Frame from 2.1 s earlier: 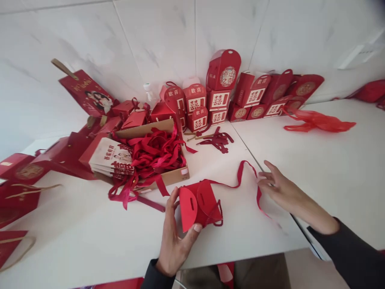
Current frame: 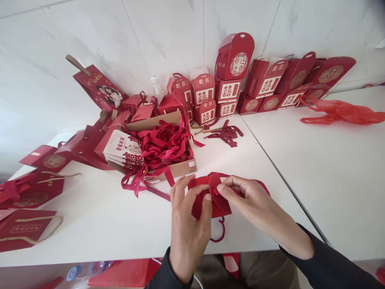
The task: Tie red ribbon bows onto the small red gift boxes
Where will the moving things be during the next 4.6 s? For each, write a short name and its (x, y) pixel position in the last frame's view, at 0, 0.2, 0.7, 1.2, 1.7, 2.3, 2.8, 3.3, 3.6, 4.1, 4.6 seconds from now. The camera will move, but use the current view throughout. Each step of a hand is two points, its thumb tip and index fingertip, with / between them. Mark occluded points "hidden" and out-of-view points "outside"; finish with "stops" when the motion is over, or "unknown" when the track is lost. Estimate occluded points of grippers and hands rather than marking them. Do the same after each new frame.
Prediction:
red satin ribbon: (260, 185) (258, 185) (261, 186) (255, 185) (250, 184) (248, 184) (181, 198) (203, 197) (205, 195) (192, 194) (208, 187)
left hand: (205, 195)/(209, 188) (206, 194)/(211, 189) (204, 191)/(208, 193) (198, 202)/(187, 186) (188, 203)/(182, 191) (185, 197)/(189, 194) (134, 207)/(135, 212) (178, 210)/(186, 205) (187, 195)/(188, 188) (154, 197)/(142, 193) (184, 195)/(182, 184)
right hand: (216, 184)/(222, 197) (217, 183)/(220, 194) (217, 184)/(210, 175) (208, 187)/(206, 192) (201, 190)/(198, 197) (198, 191)/(196, 198) (226, 193)/(222, 175) (228, 198)/(226, 203) (232, 190)/(227, 188) (247, 178)/(236, 166) (260, 174)/(257, 169)

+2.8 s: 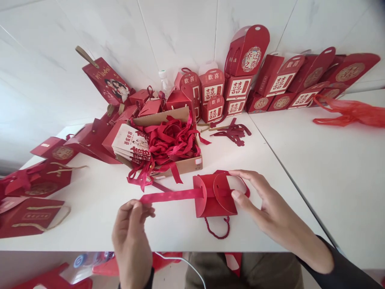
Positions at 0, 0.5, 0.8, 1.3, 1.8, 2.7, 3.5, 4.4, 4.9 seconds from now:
small red gift box with cord handles: (215, 194) (215, 195) (215, 195) (215, 195) (216, 193) (227, 211) (227, 212) (236, 221) (236, 221)
red satin ribbon: (186, 194) (209, 194) (211, 193) (199, 191) (215, 184) (231, 204) (229, 208) (220, 188) (225, 192)
left hand: (141, 201)/(141, 206) (184, 206)/(191, 201) (194, 192)/(194, 185) (161, 192)/(148, 188) (190, 192)/(188, 181) (194, 196)/(195, 191) (195, 202)/(193, 206) (226, 189)/(237, 202) (214, 196)/(228, 192)
right hand: (233, 192)/(229, 173) (234, 197)/(232, 202) (240, 189)/(233, 187) (257, 177)/(246, 164) (272, 174)/(269, 169) (274, 176)/(260, 179) (263, 183)/(250, 179) (238, 186)/(238, 199) (225, 194)/(213, 199)

